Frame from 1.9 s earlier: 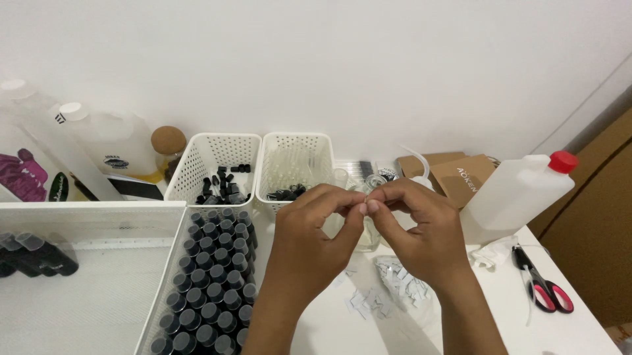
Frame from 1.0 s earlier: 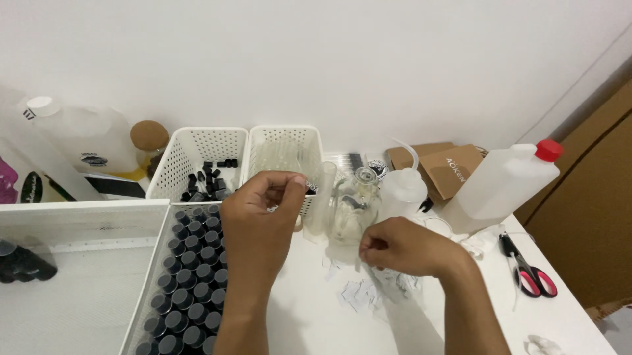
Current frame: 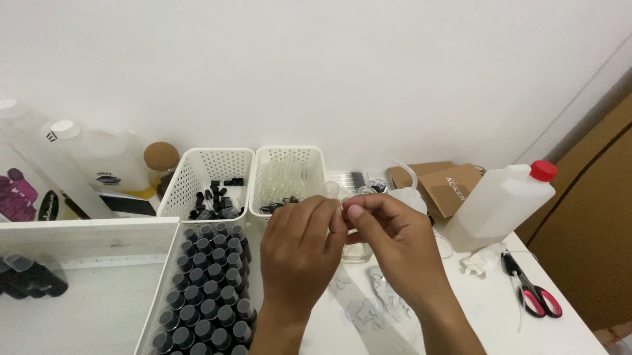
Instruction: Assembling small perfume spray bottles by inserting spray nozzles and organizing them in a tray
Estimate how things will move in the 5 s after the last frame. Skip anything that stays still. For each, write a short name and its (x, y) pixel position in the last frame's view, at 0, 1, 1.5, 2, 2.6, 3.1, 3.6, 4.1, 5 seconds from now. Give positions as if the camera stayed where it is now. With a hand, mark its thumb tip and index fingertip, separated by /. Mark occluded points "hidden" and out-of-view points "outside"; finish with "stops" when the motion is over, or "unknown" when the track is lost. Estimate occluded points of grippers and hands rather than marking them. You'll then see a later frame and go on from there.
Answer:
black spray bottle with clear cap: hidden hidden hidden (319, 235) (336, 195) (301, 180) (315, 178) (328, 183) (336, 184)
clear logo sticker: (343, 206) (365, 220) (375, 223) (365, 230) (389, 185) (349, 207) (331, 204) stops
left hand: (336, 204)/(336, 206) (328, 220)/(341, 195) (239, 306)/(249, 302) (300, 223)/(289, 191) (319, 197)/(307, 173) (310, 195)/(293, 193) (309, 200)/(307, 181) (320, 217)/(317, 189) (336, 210)/(327, 190)
right hand: (354, 210)/(343, 209) (384, 217)/(378, 219) (394, 220)/(386, 224) (380, 230)/(377, 233) (344, 217)/(384, 188) (371, 192)/(363, 186) (346, 201)/(338, 207) (342, 203)/(341, 211) (348, 201)/(346, 210)

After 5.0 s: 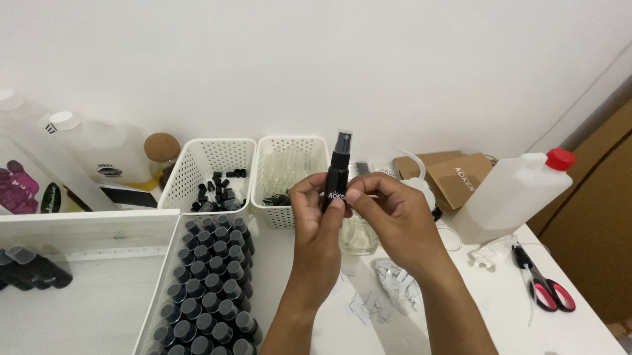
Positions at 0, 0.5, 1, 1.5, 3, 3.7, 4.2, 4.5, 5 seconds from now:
black spray bottle with clear cap: (338, 174) (314, 165) (343, 173) (342, 180) (345, 192) (351, 191) (357, 191) (354, 184) (358, 185)
clear logo sticker: (336, 195) (315, 191) (337, 195) (338, 206) (362, 209) (361, 212) (367, 209) (356, 204) (357, 208)
left hand: (338, 201)/(329, 180) (315, 198)/(308, 176) (331, 215)/(335, 179) (323, 198)/(332, 189) (358, 205)/(344, 191) (356, 202)/(340, 207) (353, 205)/(345, 195) (343, 199)/(341, 182) (348, 199)/(347, 178)
right hand: (350, 192)/(348, 201) (375, 179)/(366, 182) (346, 194)/(356, 187) (369, 180)/(352, 186) (370, 185)/(336, 177) (370, 195)/(336, 182) (383, 181)/(344, 185) (373, 197)/(342, 167) (370, 203)/(342, 167)

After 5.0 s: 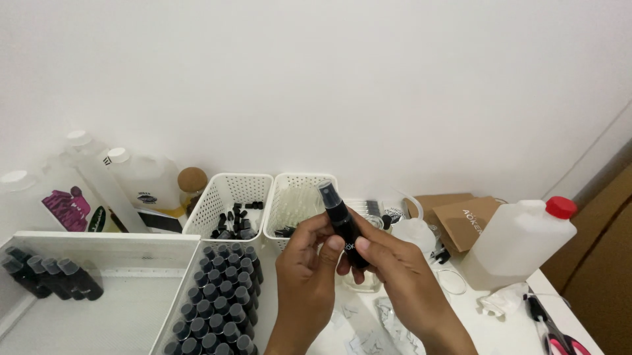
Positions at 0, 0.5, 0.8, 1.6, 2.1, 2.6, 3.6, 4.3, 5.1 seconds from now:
black spray bottle with clear cap: (344, 225) (319, 242) (195, 279) (99, 285) (104, 285) (99, 282) (91, 284) stops
left hand: (339, 236)/(343, 217) (321, 259)/(327, 216) (190, 319)/(200, 255) (105, 296)/(105, 276) (94, 293)/(102, 276) (77, 280)/(97, 276) (312, 329)/(307, 314) outside/(347, 348) (351, 342)/(354, 330)
right hand: (361, 241)/(340, 207) (370, 257)/(350, 208) (389, 245)/(357, 211) (372, 263)/(348, 225) (367, 266)/(348, 226) (373, 268)/(353, 226) (392, 262)/(370, 227) (397, 265)/(375, 236) (384, 267)/(364, 238)

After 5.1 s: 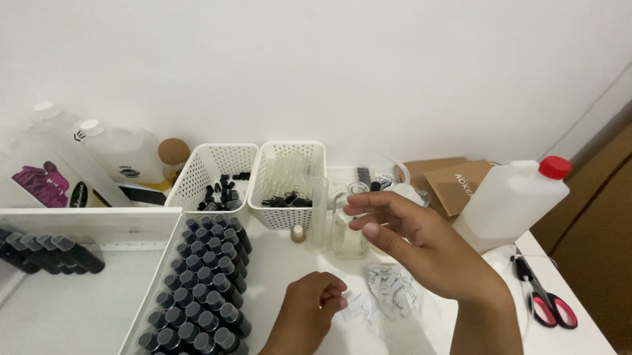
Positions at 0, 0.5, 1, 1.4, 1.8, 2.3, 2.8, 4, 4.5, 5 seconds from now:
clear logo sticker: hidden hidden hidden (334, 216) (330, 203) (336, 195) (328, 198) stops
white sticker backing paper: hidden (353, 294) (353, 297) (334, 216) (330, 203) (336, 195) (328, 198) stops
left hand: (342, 302)/(344, 291) (351, 296)/(353, 296) (353, 301)/(352, 301) (332, 216)/(337, 209) (326, 205)/(333, 198) (328, 209)/(331, 195) (318, 204)/(325, 199) (320, 208)/(327, 197) (322, 211)/(330, 197) (317, 209)/(326, 199)
right hand: (367, 229)/(349, 201) (365, 227)/(349, 203) (363, 227)/(346, 205) (363, 201)/(354, 198) (337, 210)/(336, 216) (342, 198)/(341, 205) (338, 203)/(333, 200) stops

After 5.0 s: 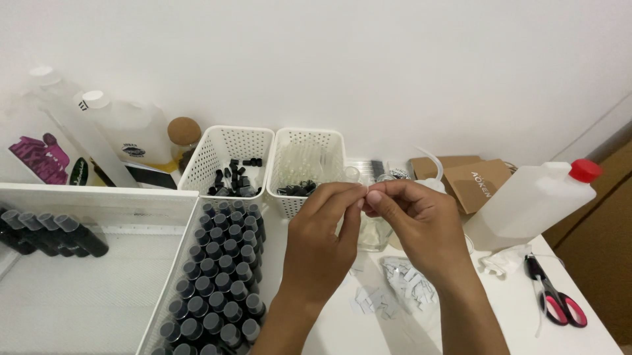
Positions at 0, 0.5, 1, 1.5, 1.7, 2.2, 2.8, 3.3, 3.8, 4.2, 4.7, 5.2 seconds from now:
clear logo sticker: (365, 191) (367, 191) (367, 191) (368, 190) (368, 190) (369, 191) (363, 194) (331, 194) (329, 194) (329, 193) (342, 197) (359, 187)
white sticker backing paper: (365, 191) (367, 191) (367, 191) (368, 190) (368, 190) (369, 191) (363, 194) (361, 227) hidden hidden hidden hidden
left hand: (356, 200)/(366, 191) (358, 200)/(367, 189) (357, 200)/(365, 189) (359, 200)/(368, 191) (359, 201)/(367, 190) (360, 202)/(368, 193) (360, 201)/(365, 198) (316, 192)/(321, 198) (315, 188)/(321, 194) (316, 189)/(321, 193) (331, 193)/(331, 198) (343, 207)/(360, 187)
right hand: (371, 197)/(367, 195) (373, 196)/(367, 197) (372, 198)/(367, 197) (374, 197)/(368, 196) (373, 197)/(367, 197) (373, 198)/(368, 199) (366, 202)/(364, 205) (375, 240)/(372, 249) (364, 261)/(366, 274) (371, 206)/(369, 201) (356, 205)/(348, 199) (365, 199)/(363, 188)

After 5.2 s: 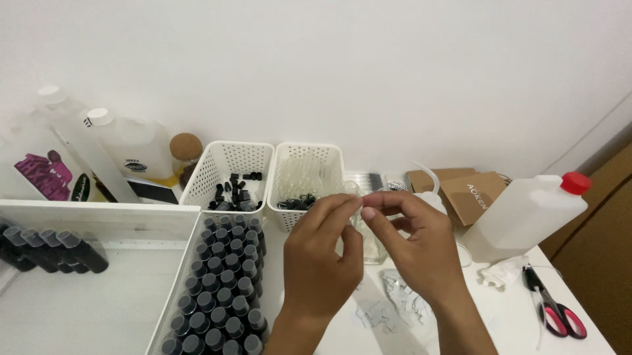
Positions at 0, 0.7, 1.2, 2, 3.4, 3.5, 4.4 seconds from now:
black spray bottle with clear cap: hidden hidden hidden hidden (358, 189) (362, 184) (311, 155)
clear logo sticker: (360, 201) (360, 211) (366, 208) (391, 199) hidden hidden (358, 201)
left hand: (345, 220)/(361, 201) (349, 208)/(350, 212) (345, 213)/(347, 217) (290, 271)/(289, 264) (354, 218)/(353, 189) (361, 214)/(361, 185) (299, 175)/(314, 156)
right hand: (366, 212)/(364, 202) (371, 214)/(368, 215) (381, 207)/(375, 208) (406, 197)/(403, 196) (365, 220)/(414, 157) (366, 216)/(421, 156) (375, 203)/(366, 202)

